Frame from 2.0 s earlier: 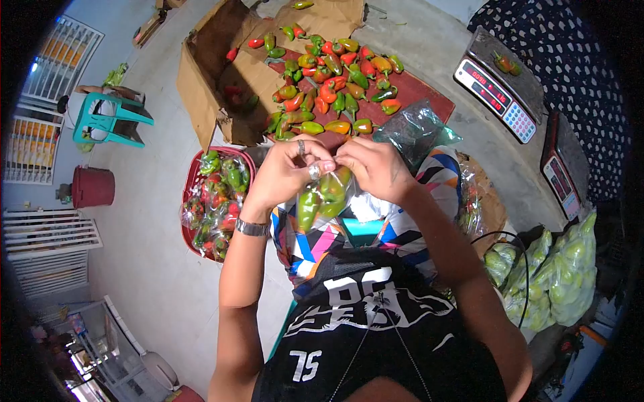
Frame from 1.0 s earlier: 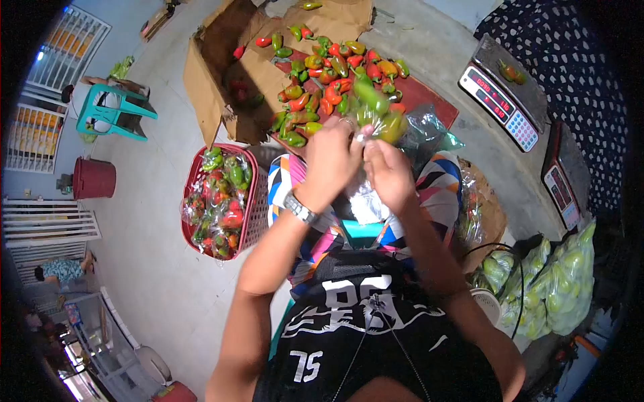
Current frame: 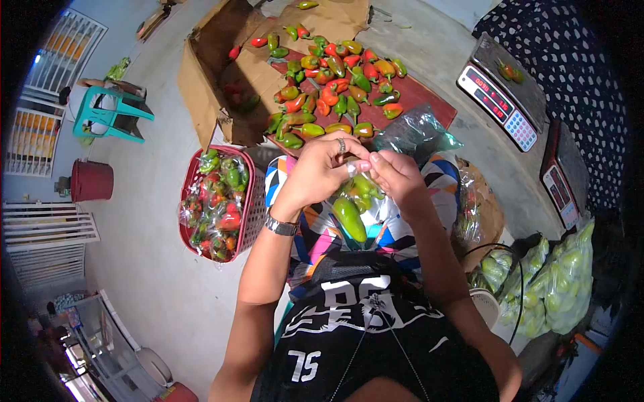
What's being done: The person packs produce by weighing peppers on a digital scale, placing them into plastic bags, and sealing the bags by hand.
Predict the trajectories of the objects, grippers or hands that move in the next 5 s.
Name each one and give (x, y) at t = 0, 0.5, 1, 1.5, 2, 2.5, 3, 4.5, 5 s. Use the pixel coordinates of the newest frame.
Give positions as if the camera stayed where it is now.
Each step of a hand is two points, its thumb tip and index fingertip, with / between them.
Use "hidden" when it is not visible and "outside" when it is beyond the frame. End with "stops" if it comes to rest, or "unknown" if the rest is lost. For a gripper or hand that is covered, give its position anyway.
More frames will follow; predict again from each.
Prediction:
clear bag of green peppers: (355, 204) (350, 198) (368, 166) (345, 195) (356, 170) (359, 172) (360, 171) (348, 190) (349, 189)
left hand: (364, 167)/(363, 161) (344, 173)/(344, 169) (347, 176)/(347, 170) (339, 182)/(339, 179) (337, 170)/(339, 167) (343, 175)/(344, 169) stops
right hand: (374, 154)/(373, 175) (357, 178)/(363, 176) (351, 185)/(354, 174) (350, 180)/(346, 173) (346, 183)/(348, 169) (347, 182)/(350, 177) (345, 184)/(349, 179) (350, 178)/(354, 169) (351, 174)/(357, 168)

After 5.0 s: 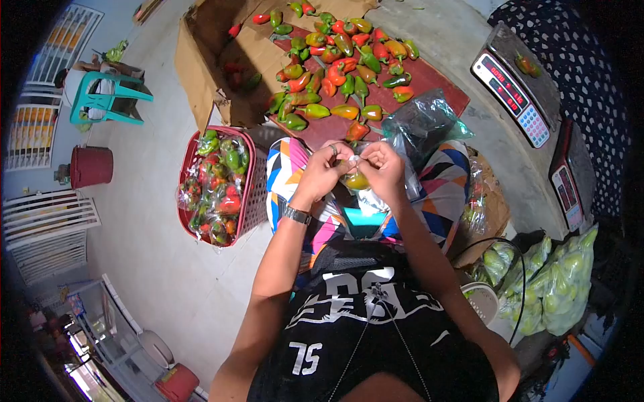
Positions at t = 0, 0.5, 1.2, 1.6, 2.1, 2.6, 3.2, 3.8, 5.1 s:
clear bag of green peppers: (355, 178) (347, 180) (358, 177) (349, 183) (188, 177) (188, 170) stops
clear plastic bag: hidden hidden hidden hidden (370, 177) (364, 171) (374, 176) (389, 145) (381, 170)
left hand: (351, 164)/(351, 159) (344, 161)/(347, 161) (363, 169)/(363, 160) (340, 169)/(338, 158) (158, 173)/(164, 176) (209, 155)/(204, 150) (323, 191)/(324, 181) (343, 180)/(347, 173) (383, 193)/(376, 149)
right hand: (358, 160)/(364, 154) (353, 171)/(348, 160) (354, 160)/(362, 163) (342, 138)/(355, 150) (417, 126)/(420, 136) (362, 200)/(358, 190) (350, 221)/(351, 211) (450, 128)/(432, 125) (381, 163)/(385, 154)

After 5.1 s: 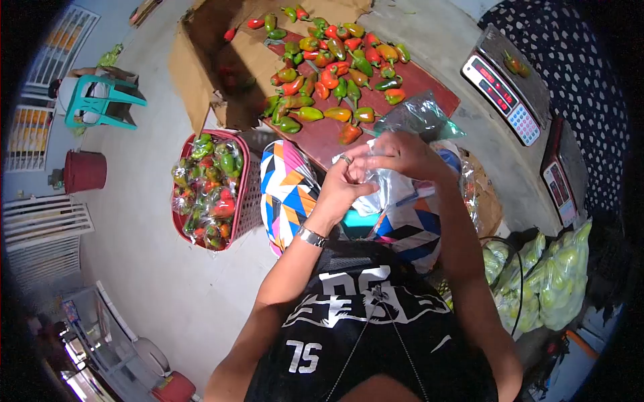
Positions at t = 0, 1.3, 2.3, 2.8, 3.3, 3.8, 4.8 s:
clear plastic bag: (374, 169) (357, 177) (330, 192) (323, 180) (248, 84) (302, 163) (300, 165)
left hand: (377, 191)/(370, 149) (358, 255)/(350, 232) (319, 185)/(303, 191) (285, 190)/(294, 185) (238, 175)/(229, 120) (280, 201)/(283, 173) (286, 201)/(282, 176)
right hand: (375, 161)/(378, 153) (355, 168)/(355, 165) (343, 179)/(348, 186) (350, 172)/(348, 173) (309, 122)/(285, 77) (327, 133)/(322, 133) (335, 40)/(346, 33)

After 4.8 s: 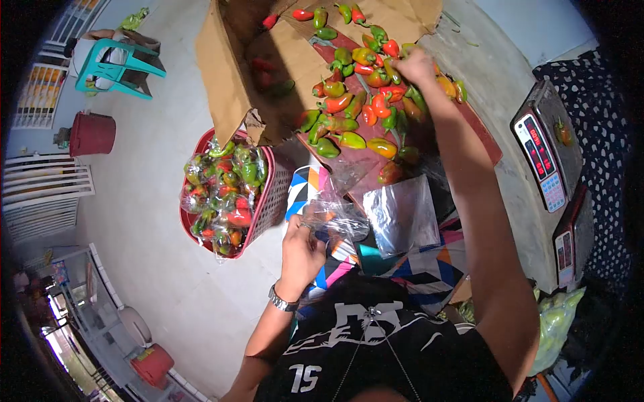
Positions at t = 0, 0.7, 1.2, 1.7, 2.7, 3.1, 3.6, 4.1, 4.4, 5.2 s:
clear plastic bag: (337, 206) (353, 206) (360, 213) (361, 206) (361, 212) (360, 212) (362, 210) (384, 199) (391, 199) (377, 207)
red-orange pepper: hidden (555, 131) (566, 150) (573, 163) (569, 165) (569, 165) (560, 169) (544, 177) (526, 184) (406, 211)
yellow-green pepper: hidden (546, 121) (562, 147) (565, 149) (565, 149) (565, 149) (564, 147) (568, 151) (553, 193) (371, 223)
left hand: (316, 243)/(317, 217) (328, 241)/(330, 230) (344, 246)/(345, 213) (342, 244)/(342, 211) (340, 248)/(343, 230) (335, 248)/(340, 228) (345, 248)/(347, 226) (356, 244)/(363, 204) (374, 234)/(373, 220) (368, 244)/(371, 192)
right hand: (395, 60)/(407, 54) (541, 117)/(549, 123) (572, 148)/(573, 170) (577, 156)/(574, 157) (580, 171)/(576, 191) (579, 171)/(583, 185) (561, 154)/(573, 143) (567, 157)/(579, 151) (538, 201)/(521, 170) (394, 238)/(403, 200)

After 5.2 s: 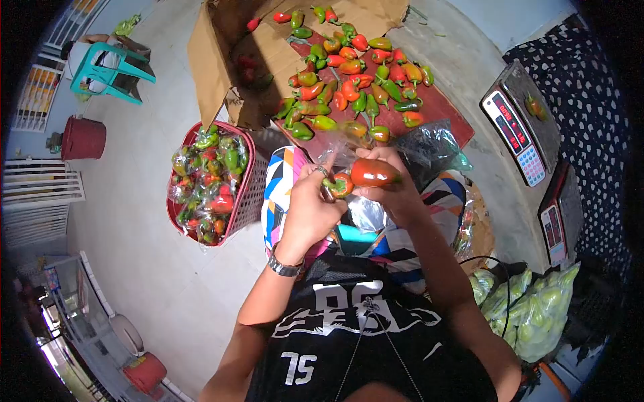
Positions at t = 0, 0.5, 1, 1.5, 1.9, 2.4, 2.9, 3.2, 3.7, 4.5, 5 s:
clear plastic bag: (342, 166) (356, 167) (354, 157) (337, 119) (328, 140) (331, 155) (353, 184) (352, 186) (355, 199) (359, 172) (359, 153)
red-orange pepper: (373, 174) (358, 178) (361, 167) hidden hidden hidden hidden hidden hidden hidden hidden
green-brown pepper: (532, 106) (532, 106) (532, 106) (532, 106) (532, 106) (532, 106) (532, 106) (532, 106) (532, 106) (526, 96) (398, 122)
bright green pepper: hidden hidden hidden hidden hidden (341, 27) (559, 132) (543, 126) (542, 118) (541, 124) (540, 127)
left hand: (337, 204)/(336, 153) (341, 203)/(345, 142) (333, 189)/(341, 131) (314, 170)/(322, 111) (303, 188)/(323, 147) (310, 202)/(327, 158) (323, 209)/(348, 170) (333, 226)/(353, 179) (334, 226)/(346, 183) (336, 202)/(350, 145) (353, 167)/(346, 113)
right hand: (360, 193)/(367, 159) (366, 202)/(373, 157) (373, 189)/(370, 111) (339, 135)/(341, 76) (322, 61)/(313, 39) (349, 40)/(342, 24) (553, 130)/(562, 131) (540, 129)/(549, 121) (534, 114)/(552, 106) (521, 93)/(525, 90) (448, 143)/(419, 114)

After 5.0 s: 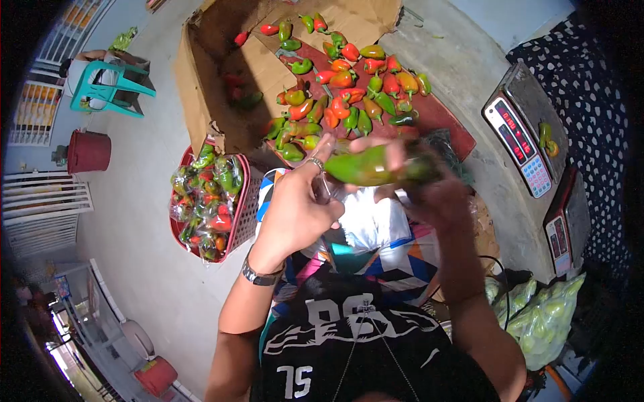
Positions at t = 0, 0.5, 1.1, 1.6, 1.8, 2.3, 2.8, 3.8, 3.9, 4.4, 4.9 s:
clear plastic bag: (337, 191) (339, 190) (343, 190) (331, 185) (322, 184) (333, 188) (363, 216) (345, 266) (342, 258) (330, 264) (320, 258)
green-brown pepper: (370, 167) (348, 191) hidden hidden hidden (331, 225) (362, 239) (346, 282) (344, 271) (335, 272) (326, 256)
left hand: (330, 207)/(324, 147) (327, 211)/(322, 153) (317, 174)/(310, 154) (275, 188)/(282, 152) (278, 184)/(269, 165) (269, 168)/(249, 155) (355, 155)/(354, 142) (347, 246)/(353, 248) (336, 236)/(336, 241) (342, 238)/(345, 244) (287, 213)/(288, 235)
right hand: (424, 193)/(395, 155) (320, 207)/(332, 167) (359, 218)/(379, 195) (400, 203)/(382, 175) (395, 200)/(384, 184) (416, 181)/(413, 166) (354, 205)/(383, 86) (374, 117)/(377, 169) (413, 114)/(407, 154) (313, 256)/(321, 230) (342, 226)/(355, 229)

